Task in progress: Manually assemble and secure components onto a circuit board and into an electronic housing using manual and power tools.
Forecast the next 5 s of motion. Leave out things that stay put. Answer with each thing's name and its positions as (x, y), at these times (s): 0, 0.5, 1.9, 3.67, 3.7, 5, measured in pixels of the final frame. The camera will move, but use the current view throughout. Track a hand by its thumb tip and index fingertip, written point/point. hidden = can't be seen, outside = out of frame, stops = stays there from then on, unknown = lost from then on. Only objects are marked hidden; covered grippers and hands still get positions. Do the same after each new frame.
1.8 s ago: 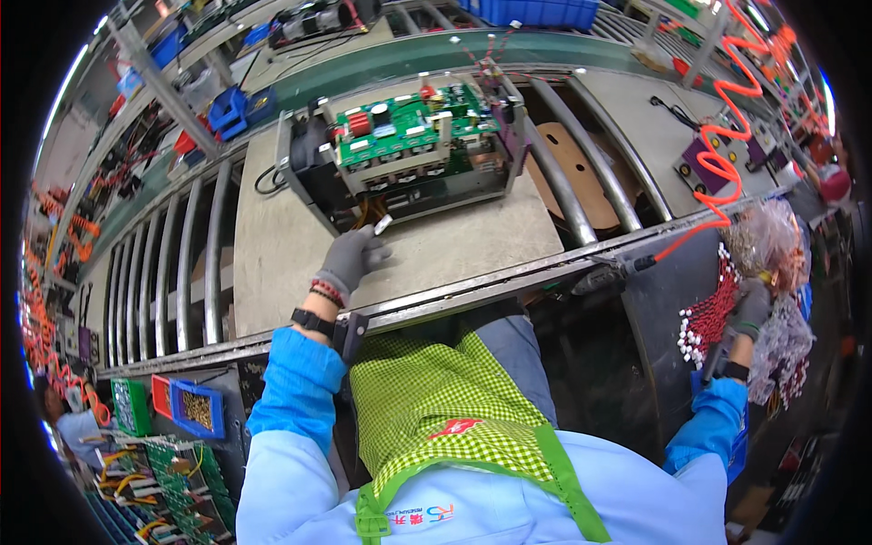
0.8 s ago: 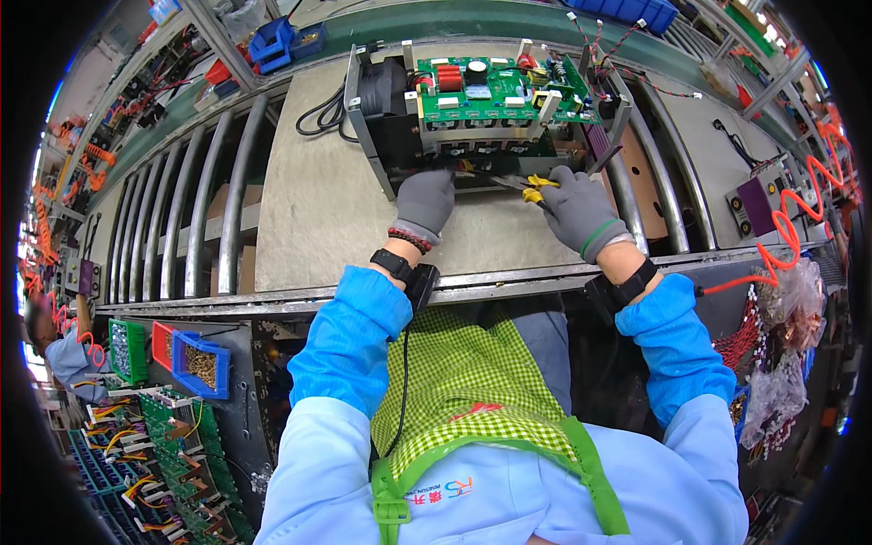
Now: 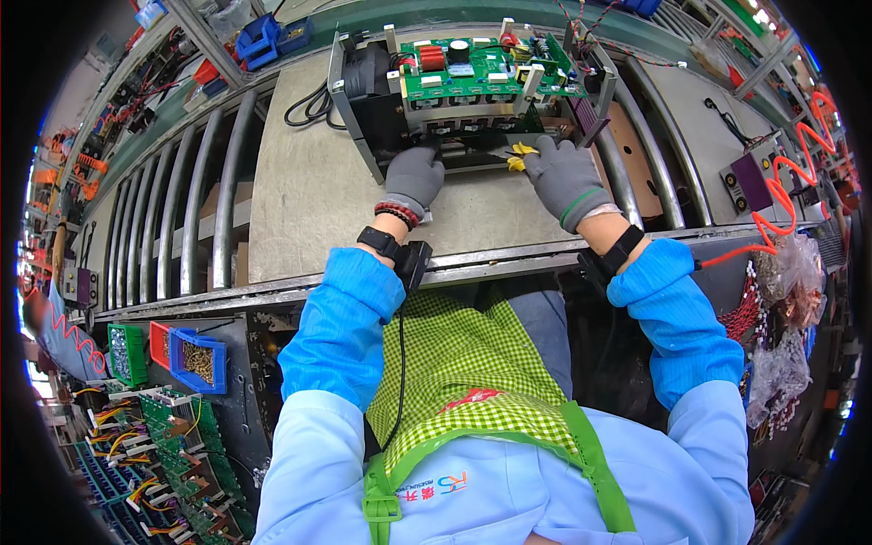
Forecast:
yellow-handled needle-nose pliers: (511, 155) (512, 155) (545, 164) (515, 153) (516, 152) (506, 141)
yellow wire harness with white connector: (447, 147) (449, 147) (414, 175) (440, 147) (440, 146) (340, 162)
left hand: (437, 160)/(434, 155) (438, 163)/(432, 160) (435, 199)/(402, 195) (445, 177)/(437, 155) (445, 177)/(437, 155) (450, 176)/(442, 166)
right hand: (537, 171)/(536, 163) (539, 167)/(540, 157) (567, 191)/(573, 175) (540, 167)/(540, 156) (540, 166)/(540, 155) (551, 156)/(540, 142)

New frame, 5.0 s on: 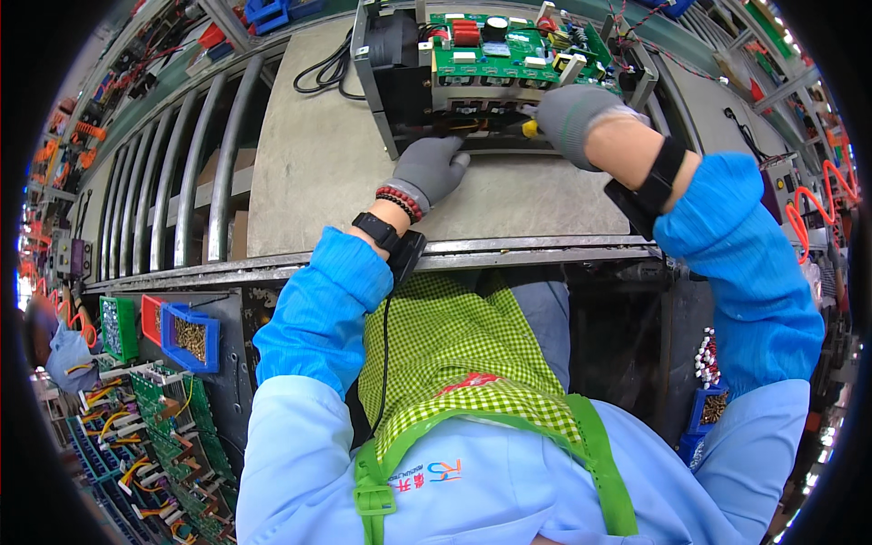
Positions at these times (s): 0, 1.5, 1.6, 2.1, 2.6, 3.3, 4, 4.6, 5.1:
metal electronic housing with green circuit board: (499, 74) (395, 76) (399, 75) (413, 60) stops
yellow-handled needle-nose pliers: (530, 127) (720, 326) (720, 326) (720, 326) hidden hidden hidden hidden hidden
left hand: (465, 156)/(458, 146) (482, 123)/(476, 127) (481, 134)/(479, 130) (485, 185)/(486, 166) (409, 19)/(436, 4) (453, 21)/(437, 16) (498, 62)/(483, 60) outside (522, 49)/(491, 62)
right hand: (576, 149)/(565, 133) (508, 98)/(534, 81) (509, 116)/(531, 95) (541, 91)/(539, 57) (480, 81)/(465, 72) (570, 63)/(562, 57) (537, 7)/(530, 22) (525, 83)/(531, 65) (521, 72)/(517, 48)

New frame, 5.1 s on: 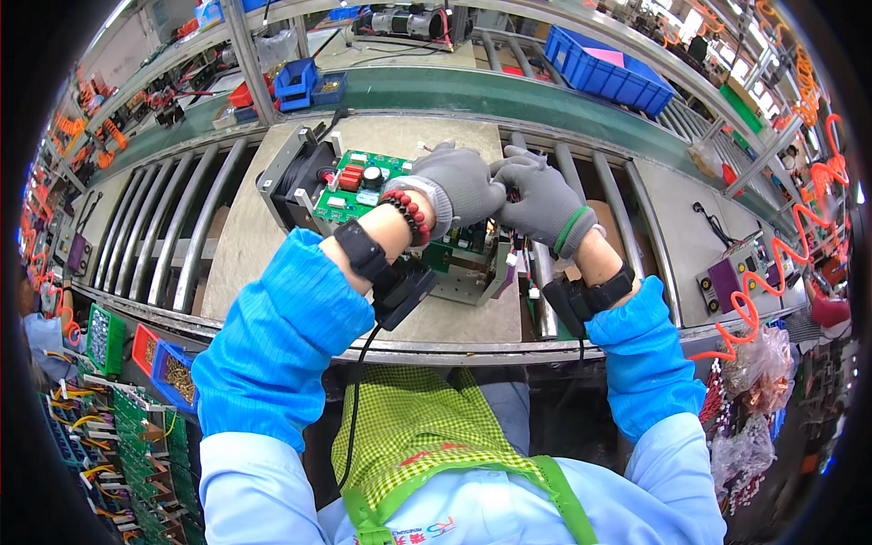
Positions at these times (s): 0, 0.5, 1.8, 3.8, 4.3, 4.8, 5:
long red-black twisted wire with white connector: hidden hidden (556, 246) (551, 211) (542, 204) (546, 231) (541, 230)
left hand: (494, 185)/(469, 193) (472, 167)/(457, 180) (524, 243)/(536, 248) (535, 221)/(527, 208) (531, 195)/(521, 187) (529, 243)/(540, 253) (532, 242)/(545, 248)
right hand: (491, 206)/(491, 182) (494, 192)/(495, 185) (554, 211)/(537, 198) (572, 207)/(557, 188) (543, 193)/(540, 186) (547, 198)/(539, 193) (545, 198)/(541, 193)

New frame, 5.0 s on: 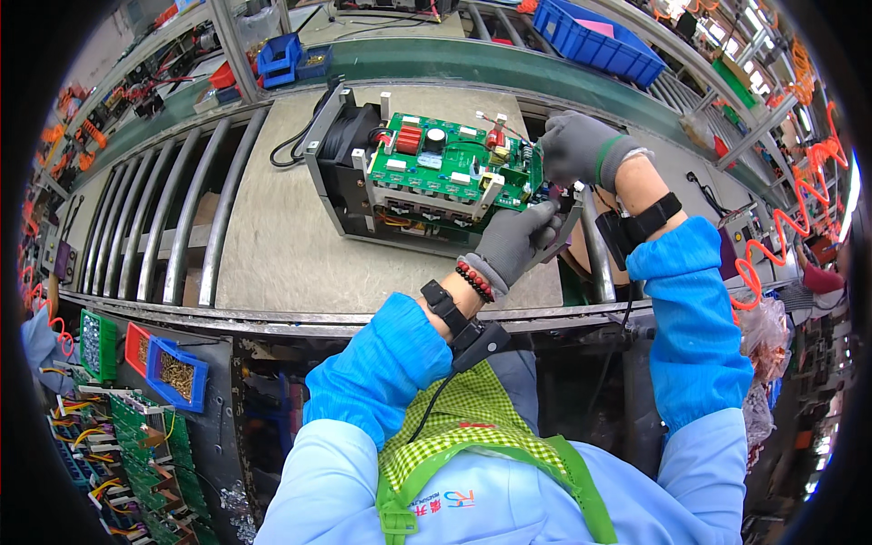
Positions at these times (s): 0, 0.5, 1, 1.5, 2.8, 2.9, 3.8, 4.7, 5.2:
left hand: (545, 204)/(557, 211) (547, 205)/(561, 212) (529, 216)/(536, 211) (577, 130)/(563, 128) (544, 223)/(554, 221) (542, 224)/(553, 224) (552, 231)/(547, 231) (553, 179)/(548, 193) (557, 132)/(539, 142)
right hand: (555, 161)/(550, 156) (554, 162)/(552, 161) (626, 170)/(603, 141) (572, 140)/(560, 139) (561, 178)/(563, 175) (557, 177)/(557, 172) (560, 178)/(558, 168) (569, 183)/(561, 167) (571, 146)/(560, 135)

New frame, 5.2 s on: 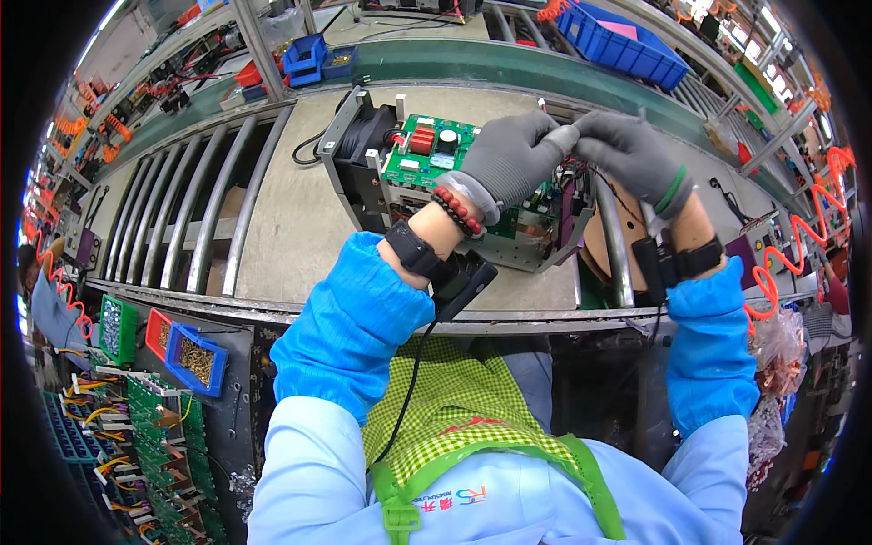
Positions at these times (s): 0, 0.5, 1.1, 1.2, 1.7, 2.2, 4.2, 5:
left hand: (568, 134)/(552, 144) (607, 198)/(587, 193) (577, 236)/(564, 257) (556, 207)/(560, 227) (539, 195)/(555, 196) (539, 195)/(553, 196) (527, 195)/(543, 195) (514, 204)/(532, 214)
right hand: (582, 149)/(573, 137) (607, 210)/(596, 191) (586, 116)/(582, 110) (570, 125)/(566, 120) (554, 140)/(547, 137) (549, 145)/(545, 141) (557, 123)/(550, 113) (533, 162)/(528, 159)

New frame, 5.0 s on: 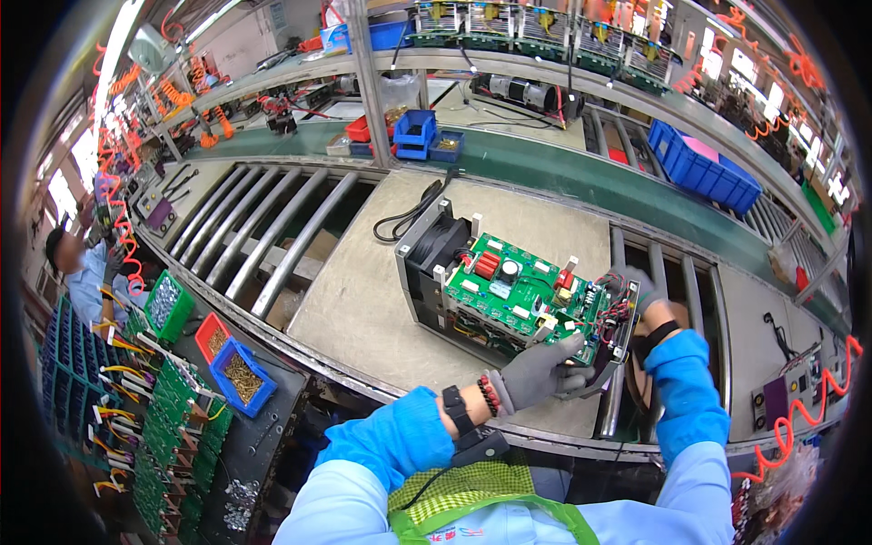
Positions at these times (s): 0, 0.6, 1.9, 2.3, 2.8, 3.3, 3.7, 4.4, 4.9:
red-black twisted wire with white connector: hidden (622, 256) (611, 251) (608, 257) (600, 274) hidden hidden (609, 262) (599, 286)
left hand: (575, 341)/(588, 352) (609, 258)/(606, 246) (600, 244)/(599, 242) (598, 256)/(598, 250) (568, 346)/(564, 342) (609, 271)/(615, 260) (608, 254)/(612, 239) (603, 261)/(607, 254) (589, 371)/(588, 378)
right hand: (602, 294)/(598, 289) (604, 260)/(603, 236) (608, 258)/(589, 261) (610, 255)/(590, 267) (608, 269)/(591, 276) (599, 284)/(592, 270) (602, 271)/(596, 249) (611, 256)/(593, 262) (605, 287)/(608, 281)

